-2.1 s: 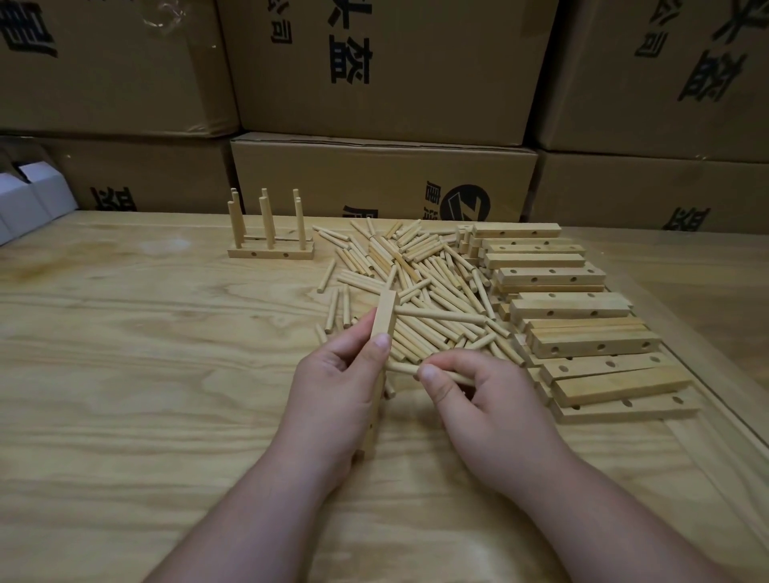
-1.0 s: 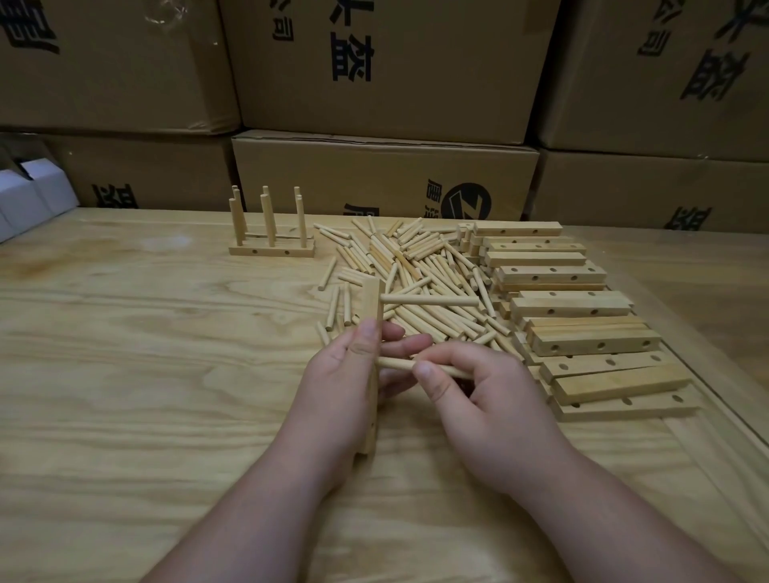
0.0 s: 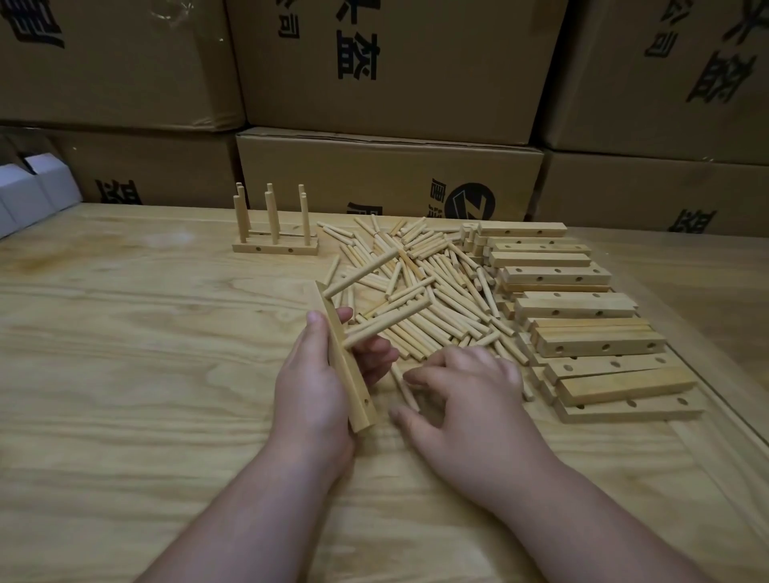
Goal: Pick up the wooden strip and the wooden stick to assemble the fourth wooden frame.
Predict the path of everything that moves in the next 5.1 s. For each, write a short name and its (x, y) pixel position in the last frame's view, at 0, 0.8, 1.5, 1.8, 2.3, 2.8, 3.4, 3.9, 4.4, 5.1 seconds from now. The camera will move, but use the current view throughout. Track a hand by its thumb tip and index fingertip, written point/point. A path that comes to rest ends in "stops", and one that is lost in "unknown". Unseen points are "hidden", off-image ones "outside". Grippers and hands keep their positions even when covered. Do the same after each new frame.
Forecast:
wooden strip with holes: (345, 357) (321, 342) (313, 337) (318, 336) (330, 333) (335, 332) (337, 333) (337, 336) (385, 356) (409, 371)
round wooden stick: (361, 273) (325, 259) (314, 255) (326, 255) (356, 255) (371, 258) (370, 259) (365, 256) (453, 298) (497, 326)
round wooden stick: (387, 322) (357, 306) (347, 301) (359, 301) (376, 312) (386, 319) (385, 321) (381, 317) (438, 369) (439, 361)
round wooden stick: (405, 388) (388, 357) (383, 368) (392, 371) (391, 373) (392, 379) (391, 383) (391, 380) (418, 441) (378, 406)
round wooden stick: hidden hidden (273, 342) (261, 361) (253, 362) stops
left hand: (312, 310)/(355, 311) (298, 309)/(332, 302) (288, 307)/(323, 293) (293, 303)/(322, 291) (316, 298)/(339, 289) (323, 300)/(350, 298) (325, 298)/(361, 305) (320, 299)/(359, 293) (385, 320)/(426, 326) (343, 300)/(417, 317)
right hand: (391, 405)/(402, 390) (431, 359)/(412, 353) (426, 363)/(407, 360) (431, 366)/(412, 363) (430, 362)/(410, 355) (423, 369)/(405, 369) (418, 374)/(399, 375) (412, 368)/(394, 366) (491, 322)/(488, 276) (488, 331)/(481, 325)

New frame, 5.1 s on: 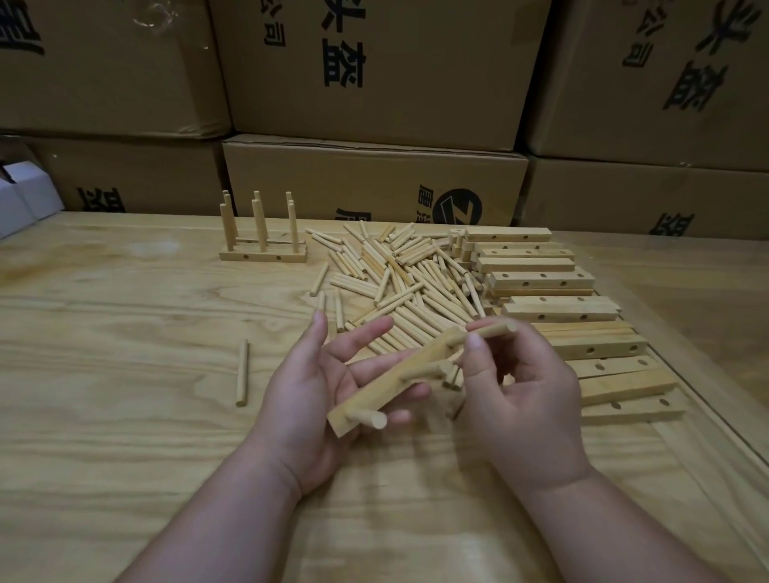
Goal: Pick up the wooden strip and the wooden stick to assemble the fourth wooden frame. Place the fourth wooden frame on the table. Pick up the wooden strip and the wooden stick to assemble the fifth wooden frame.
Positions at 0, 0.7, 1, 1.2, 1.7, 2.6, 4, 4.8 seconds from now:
wooden strip with holes: (396, 381) (310, 281) (266, 259) (261, 260) (260, 273) (260, 263) stops
round wooden stick: (483, 334) (388, 255) (324, 230) (308, 230) (299, 241) (292, 235) stops
round wooden stick: (427, 371) (336, 242) (281, 221) (269, 227) (261, 241) (255, 231) stops
round wooden stick: (367, 417) (282, 234) (236, 214) (228, 220) (221, 244) (222, 231) stops
round wooden stick: (243, 373) (243, 373) (243, 373) (243, 373) (243, 373) (243, 373) (337, 344) hidden
left hand: (330, 310)/(405, 326) (290, 316)/(362, 319) (309, 314)/(367, 316) (321, 312)/(368, 314) (344, 320)/(378, 322) (347, 330)/(393, 335) (421, 409)/(409, 339) (358, 374)/(415, 357)
right hand: (475, 339)/(467, 334) (375, 241)/(372, 268) (324, 232)/(321, 256) (313, 235)/(310, 258) (289, 270)/(303, 270) (301, 241)/(321, 261) (556, 367)/(523, 351) (565, 422)/(548, 425)

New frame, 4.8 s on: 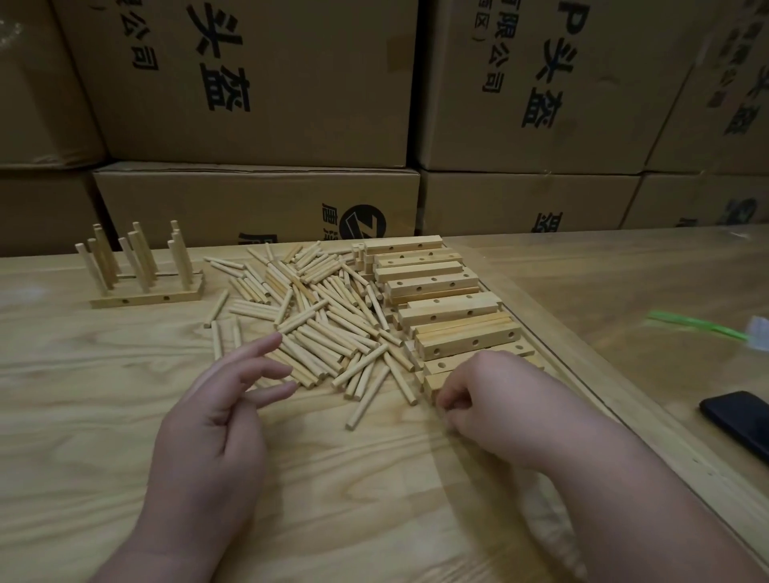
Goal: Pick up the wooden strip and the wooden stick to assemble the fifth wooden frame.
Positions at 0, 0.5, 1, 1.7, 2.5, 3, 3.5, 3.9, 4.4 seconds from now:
wooden strip with holes: (495, 399) (471, 402) (393, 437) (287, 406) (215, 377) (229, 390) (256, 443) (270, 453) (272, 459)
round wooden stick: (368, 398) (368, 398) (368, 398) (366, 399) (357, 379) (351, 383) (358, 386) (350, 383) (351, 384)
left hand: (239, 403)/(293, 376) (259, 404)/(294, 380) (264, 407)/(293, 376) (264, 364)/(294, 357) (285, 369)/(306, 360) (261, 366)/(267, 344) (262, 372)/(300, 349) (282, 370)/(313, 390) (296, 371)/(316, 420)
right hand: (451, 412)/(437, 418) (426, 416)/(413, 410) (402, 437)/(389, 420) (366, 385)/(351, 385) (349, 380)/(341, 378) (344, 390)/(331, 373) (346, 394)/(335, 378) (343, 390)/(330, 374) (348, 385)/(334, 373)

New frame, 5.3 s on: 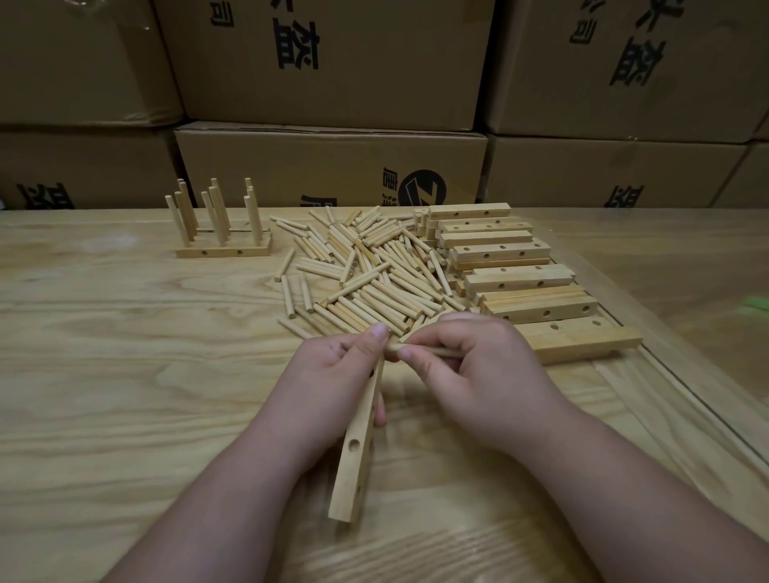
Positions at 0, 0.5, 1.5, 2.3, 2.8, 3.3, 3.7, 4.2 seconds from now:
wooden strip with holes: (359, 426) (362, 427) (333, 336) (333, 336) (336, 341) (345, 346) (350, 346) (356, 350)
round wooden stick: (430, 351) (429, 349) (385, 262) (387, 264) (392, 274) (408, 284) (414, 291) (424, 297)
round wooden stick: hidden hidden (429, 350) (424, 376) (426, 336) (410, 344) (409, 352) (411, 358)
left hand: (381, 314)/(407, 366) (378, 314)/(409, 352) (323, 298)/(360, 323) (324, 299)/(361, 321) (329, 305)/(363, 315) (341, 308)/(373, 320) (348, 309)/(376, 322) (359, 312)/(389, 327)
right hand: (402, 350)/(398, 349) (400, 347)/(396, 346) (440, 351)/(417, 347) (406, 380)/(398, 366) (417, 341)/(407, 331) (417, 346)/(413, 357) (407, 353)/(398, 353) (402, 353)/(397, 359)

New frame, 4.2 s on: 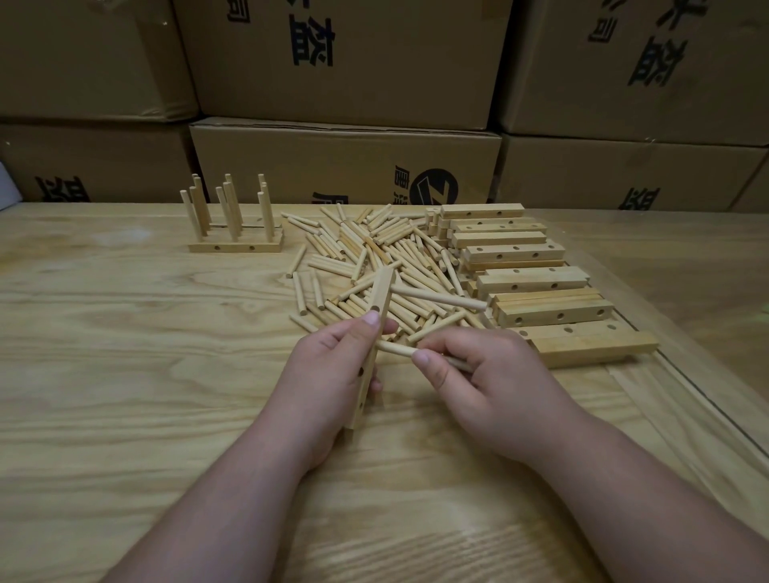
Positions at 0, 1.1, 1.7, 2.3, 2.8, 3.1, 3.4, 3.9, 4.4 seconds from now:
wooden strip with holes: (369, 349) (375, 350) (374, 350) (372, 350) (340, 331) (344, 332) (342, 332) (334, 321) (337, 322)
round wooden stick: (439, 297) (446, 307) (446, 305) (442, 306) (383, 253) (392, 258) (392, 259) (375, 246) (382, 248)
round wooden stick: (424, 357) (427, 361) (425, 360) (422, 360) (384, 308) (393, 314) (393, 315) (383, 300) (387, 304)
round wooden stick: (437, 327) (437, 327) (437, 327) (437, 327) (437, 327) (440, 327) (444, 336) (402, 376) (393, 378)
left hand: (373, 310)/(402, 325) (381, 313)/(406, 326) (379, 313)/(406, 328) (376, 311)/(400, 326) (328, 295)/(367, 305) (332, 296)/(372, 309) (332, 296)/(372, 307) (316, 286)/(357, 287) (322, 286)/(363, 290)
right hand: (416, 352)/(410, 358) (400, 356)/(401, 381) (399, 354)/(393, 374) (395, 354)/(400, 384) (444, 332)/(420, 306) (458, 357)/(412, 318) (438, 338)/(420, 329) (395, 381)/(381, 378) (391, 380)/(389, 386)

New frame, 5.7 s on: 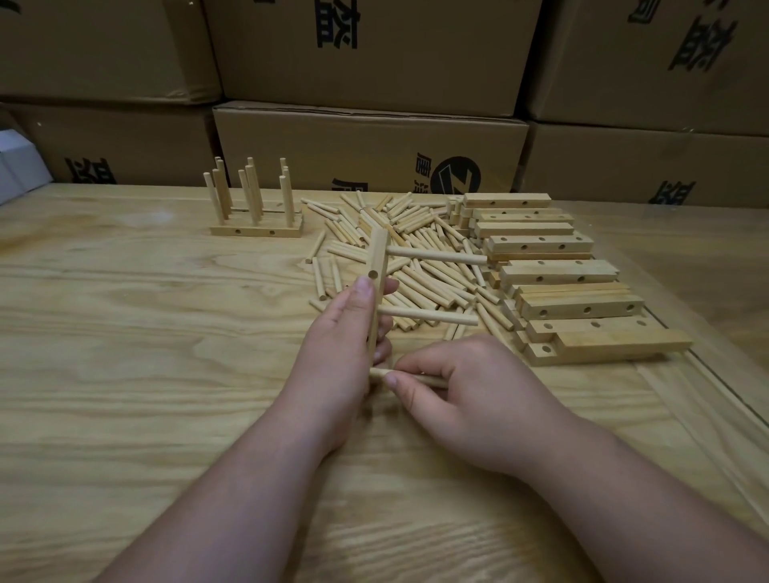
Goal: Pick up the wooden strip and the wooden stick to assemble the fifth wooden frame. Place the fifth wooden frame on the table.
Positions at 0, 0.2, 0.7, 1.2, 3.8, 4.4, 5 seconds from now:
wooden strip with holes: (373, 307) (372, 306) (374, 308) (360, 300) (255, 237) stops
round wooden stick: (436, 255) (437, 256) (441, 258) (345, 215) (214, 201) stops
round wooden stick: (428, 315) (427, 316) (430, 318) (385, 249) (250, 201) stops
round wooden stick: (415, 379) (413, 379) (413, 381) (431, 288) (288, 204) stops
left hand: (364, 273)/(404, 282) (363, 273)/(404, 283) (365, 273)/(404, 286) (341, 272)/(360, 271) unknown
right hand: (387, 373)/(380, 383) (384, 376)/(375, 383) (384, 378)/(383, 386) (419, 321)/(418, 324) unknown

